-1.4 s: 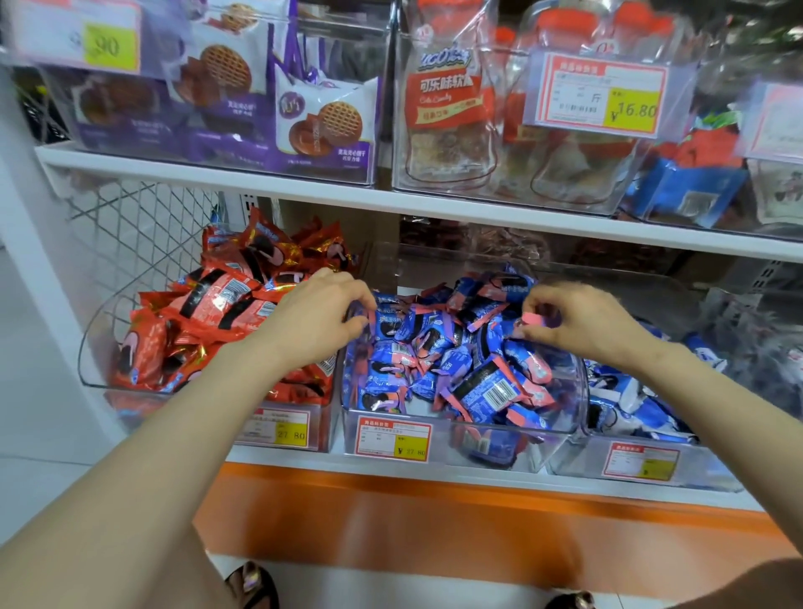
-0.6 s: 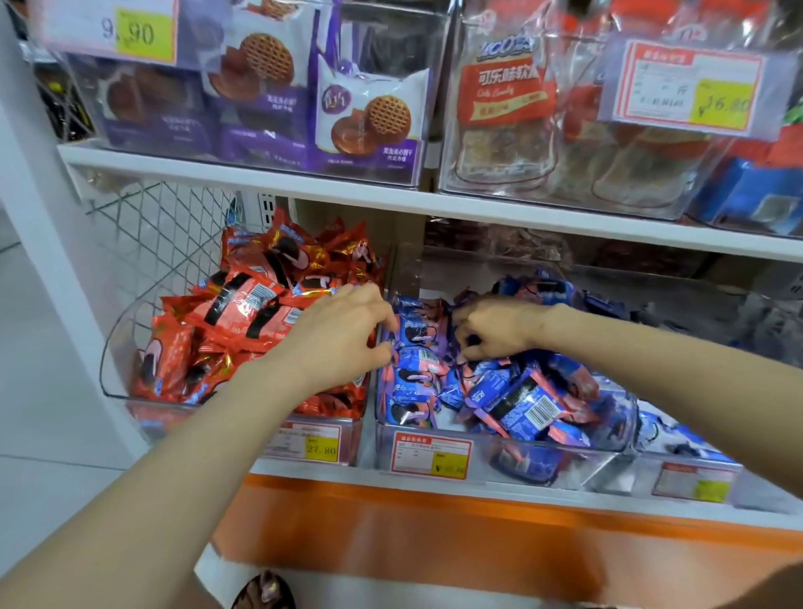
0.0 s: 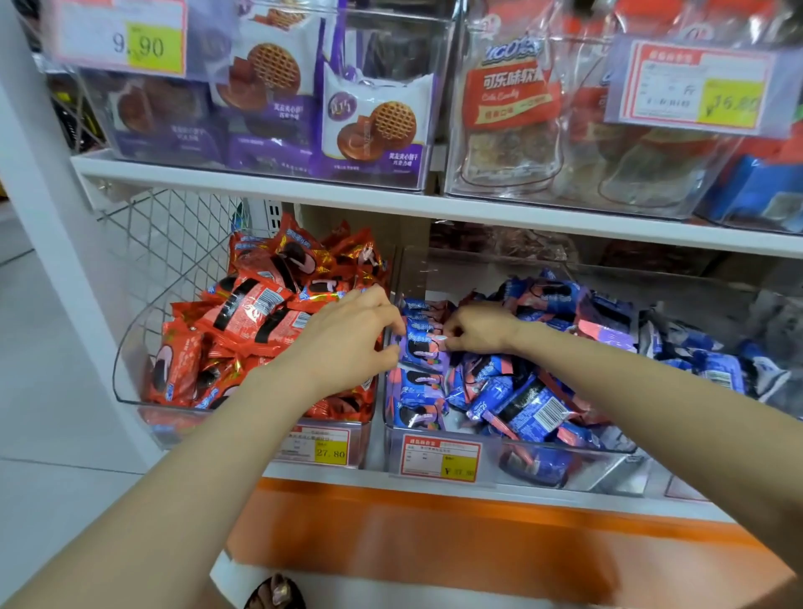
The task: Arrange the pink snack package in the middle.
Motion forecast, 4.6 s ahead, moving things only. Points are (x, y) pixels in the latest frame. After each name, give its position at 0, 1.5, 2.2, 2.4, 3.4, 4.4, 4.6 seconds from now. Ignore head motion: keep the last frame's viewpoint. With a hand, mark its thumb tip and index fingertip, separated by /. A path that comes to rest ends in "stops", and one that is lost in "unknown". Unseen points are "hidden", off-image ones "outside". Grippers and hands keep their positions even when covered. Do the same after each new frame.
pink and blue snack packet: (418, 416) (418, 416) (418, 416) (418, 416) (418, 416) (430, 380) (424, 377)
pink and blue snack packet: (419, 392) (424, 394) (436, 384) (430, 381) (423, 364) (421, 355) (421, 355)
left hand: (407, 338)/(411, 321) (426, 398)/(418, 368) (426, 383)/(424, 356) (433, 329)/(432, 304) (410, 326)/(416, 304) (409, 330)/(413, 310) (409, 330)/(412, 312)
right hand: (441, 341)/(457, 342) (483, 395)/(460, 360) (483, 394)/(460, 356) (467, 390)/(470, 367) (425, 371)/(438, 333) (443, 381)/(451, 373) (437, 369)/(444, 359)

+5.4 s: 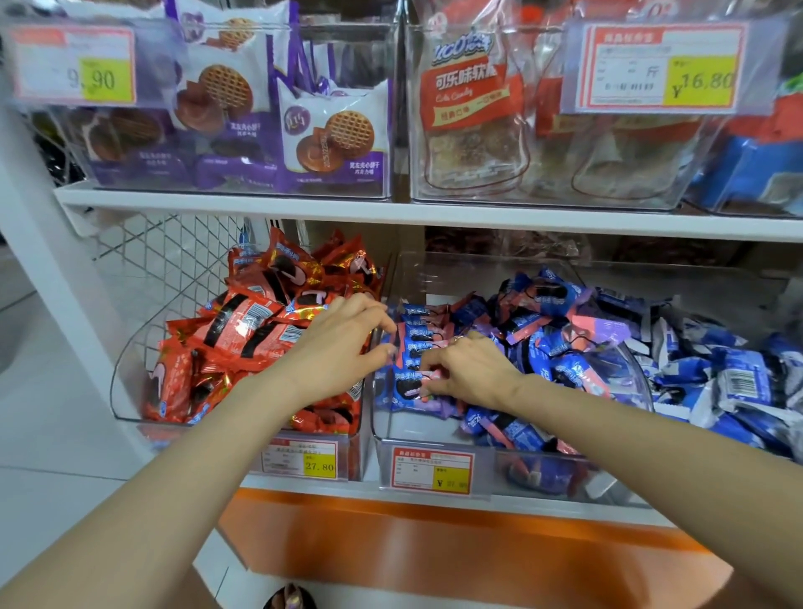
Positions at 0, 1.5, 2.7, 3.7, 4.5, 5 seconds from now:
pink and blue snack packet: hidden hidden (499, 326) (425, 386) (416, 406) (421, 408)
left hand: (398, 340)/(401, 322) (398, 339)/(403, 320) (474, 330)/(472, 331) (398, 331)/(395, 313) (396, 335)/(399, 316) (398, 335)/(399, 318)
right hand: (414, 381)/(423, 362) (425, 375)/(435, 351) (531, 304)/(523, 309) (422, 394)/(424, 366) (423, 402)/(426, 380) (485, 378)/(475, 371)

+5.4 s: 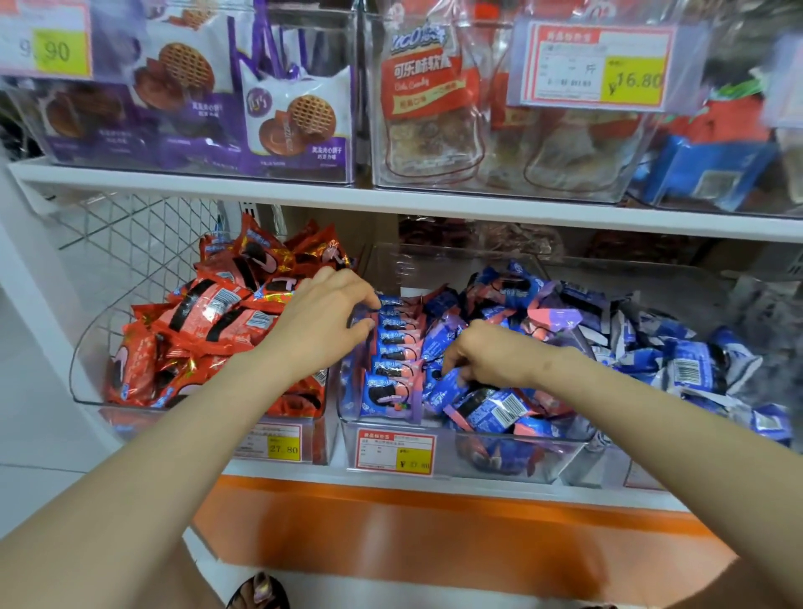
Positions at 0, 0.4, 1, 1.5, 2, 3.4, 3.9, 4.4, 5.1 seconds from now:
pink and blue snack packet: (445, 387) (435, 340) (440, 299) (392, 390) (390, 407) stops
pink and blue snack packet: hidden hidden hidden hidden hidden (468, 330) (398, 391) (381, 416) (379, 413)
left hand: (375, 311)/(381, 295) (430, 328)/(419, 307) (381, 286)/(373, 269) (364, 322)/(359, 297) (362, 321)/(362, 304) (443, 316)/(432, 317) (360, 298)/(362, 303) (345, 316)/(350, 321) (357, 334)/(357, 315)
right hand: (458, 372)/(442, 365) (451, 318)/(445, 309) (448, 300)/(450, 299) (401, 391)/(390, 372) (392, 413)/(387, 388) (474, 340)/(482, 328) (409, 401)/(411, 369) (397, 418)/(404, 410) (384, 418)/(403, 398)

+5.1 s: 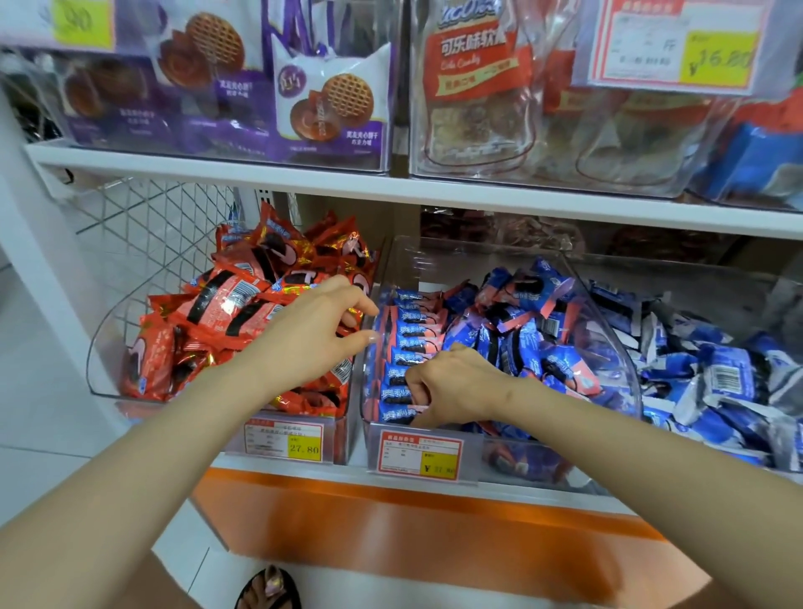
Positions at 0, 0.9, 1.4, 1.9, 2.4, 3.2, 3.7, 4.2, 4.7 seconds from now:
pink, purple and blue snack packet: hidden (533, 267) (491, 313) (456, 357) (428, 390) (435, 302) (413, 293) (428, 304) (433, 337)
left hand: (381, 332)/(381, 311) (469, 299)/(465, 295) (488, 320)/(485, 304) unknown
right hand: (405, 418)/(425, 398) (518, 282)/(543, 254) (499, 349)/(516, 331) (543, 327)/(547, 333) (534, 334)/(539, 336) (464, 374)/(456, 366) (429, 406)/(434, 404) (536, 295)/(500, 288) (524, 297)/(513, 282)

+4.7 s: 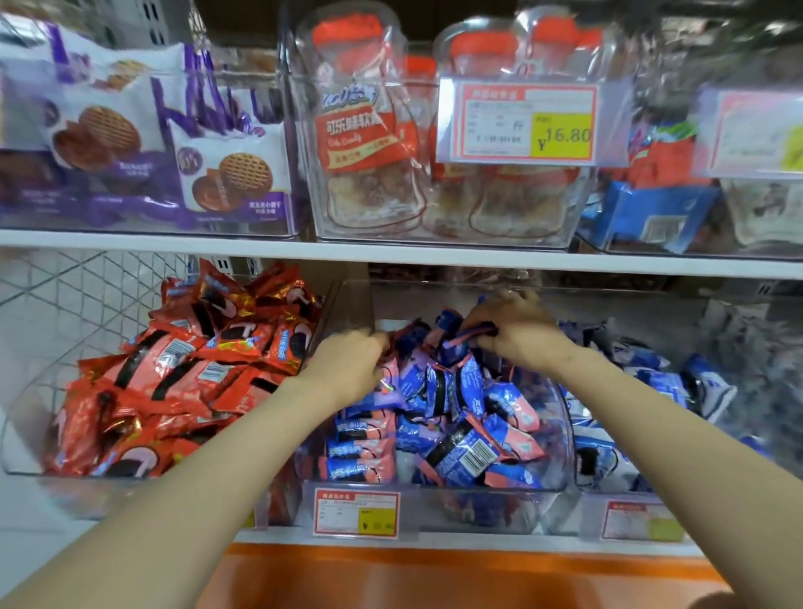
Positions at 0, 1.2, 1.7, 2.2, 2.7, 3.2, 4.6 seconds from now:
pink and blue snack packet: (467, 339) (495, 341) (452, 349) (387, 429) (356, 469) (337, 469) (367, 457)
left hand: (383, 360)/(383, 337) (387, 344)/(370, 314) (443, 357)/(439, 337) (327, 329)/(329, 332) (328, 360)/(336, 355) (352, 387)/(357, 375) (343, 352)/(341, 343)
right hand: (467, 335)/(457, 321) (494, 332)/(495, 323) (447, 365)/(441, 337) (393, 436)/(385, 404) (388, 473)/(370, 458) (366, 470)/(361, 463) (389, 455)/(383, 440)

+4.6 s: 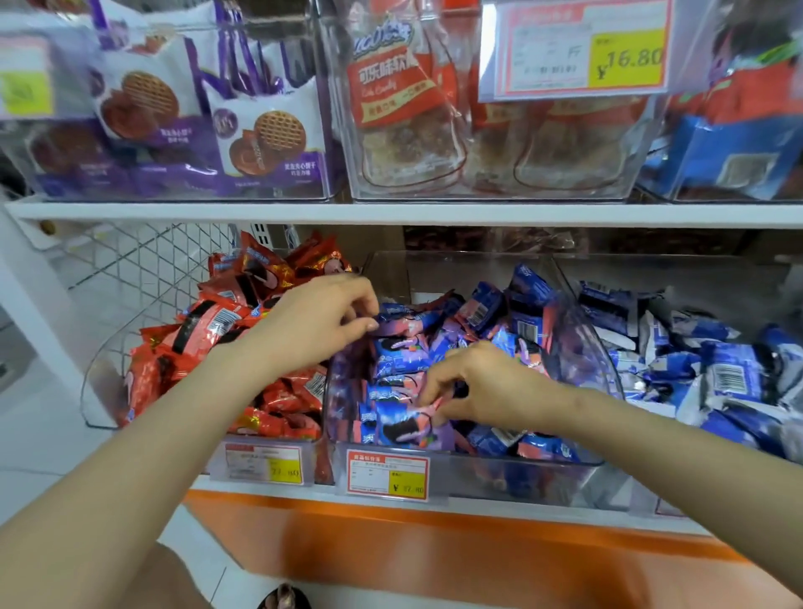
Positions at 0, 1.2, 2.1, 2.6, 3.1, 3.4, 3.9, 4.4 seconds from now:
pink and blue snack packet: (404, 423) (388, 433) (388, 433) (380, 432) (381, 433) (372, 431) (370, 430) (387, 435)
left hand: (378, 320)/(377, 311) (378, 322)/(381, 306) (378, 316)/(381, 303) (368, 310)/(373, 302) (377, 311)/(381, 303) (368, 312)/(373, 304) (377, 323)/(381, 312) (385, 436)/(389, 395)
right hand: (427, 421)/(420, 407) (421, 363)/(424, 363) (410, 397)/(409, 385) (399, 446)/(398, 424) (396, 443)/(395, 426) (389, 440)/(407, 420) (384, 435)/(399, 416) (488, 353)/(495, 338)

